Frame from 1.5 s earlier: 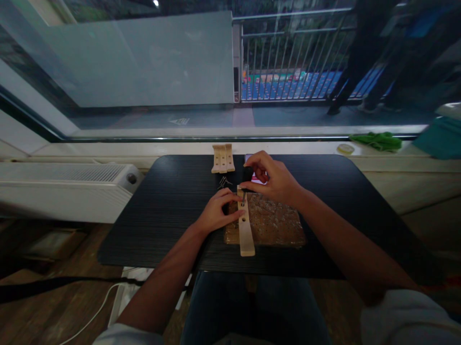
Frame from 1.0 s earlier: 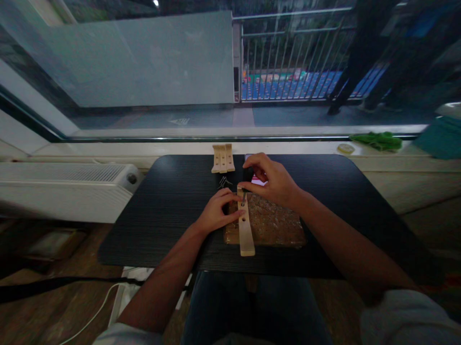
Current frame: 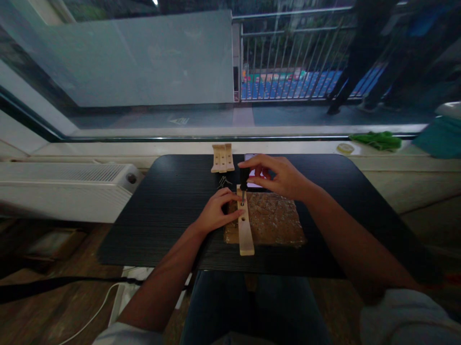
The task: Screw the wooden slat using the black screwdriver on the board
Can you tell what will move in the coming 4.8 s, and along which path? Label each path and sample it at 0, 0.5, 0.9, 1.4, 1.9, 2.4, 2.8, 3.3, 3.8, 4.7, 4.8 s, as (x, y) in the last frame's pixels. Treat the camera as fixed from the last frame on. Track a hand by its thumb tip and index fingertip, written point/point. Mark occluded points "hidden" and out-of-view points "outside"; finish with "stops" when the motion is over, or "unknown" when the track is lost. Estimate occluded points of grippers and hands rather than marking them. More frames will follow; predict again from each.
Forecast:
right hand: (248, 180)/(236, 168) (248, 182)/(240, 168) (246, 182)/(237, 169) (243, 184)/(242, 167) (239, 185)/(245, 166) (241, 185)/(239, 168) (248, 179)/(238, 168) (249, 179)/(241, 168) (246, 181)/(237, 169) (241, 184)/(244, 168) (240, 184)/(244, 168)

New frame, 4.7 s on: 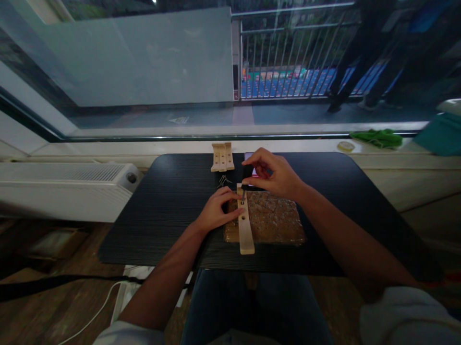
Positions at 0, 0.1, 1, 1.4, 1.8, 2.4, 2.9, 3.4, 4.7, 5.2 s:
right hand: (241, 182)/(243, 167) (240, 183)/(243, 166) (247, 178)/(240, 167) (247, 180)/(234, 168) (244, 181)/(237, 167) (241, 183)/(242, 165) (239, 182)/(245, 165) (239, 180)/(243, 166) (249, 179)/(235, 168) (245, 180)/(238, 166)

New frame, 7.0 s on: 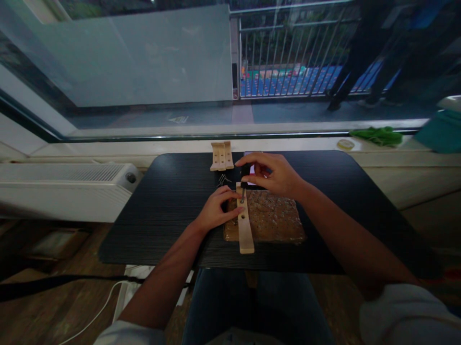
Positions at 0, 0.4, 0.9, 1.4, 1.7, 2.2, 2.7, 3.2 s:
right hand: (239, 180)/(233, 168) (250, 175)/(237, 164) (248, 177)/(239, 164) (246, 179)/(243, 165) (244, 181)/(243, 167) (242, 182)/(241, 167) (243, 182)/(234, 168) (248, 175)/(236, 165)

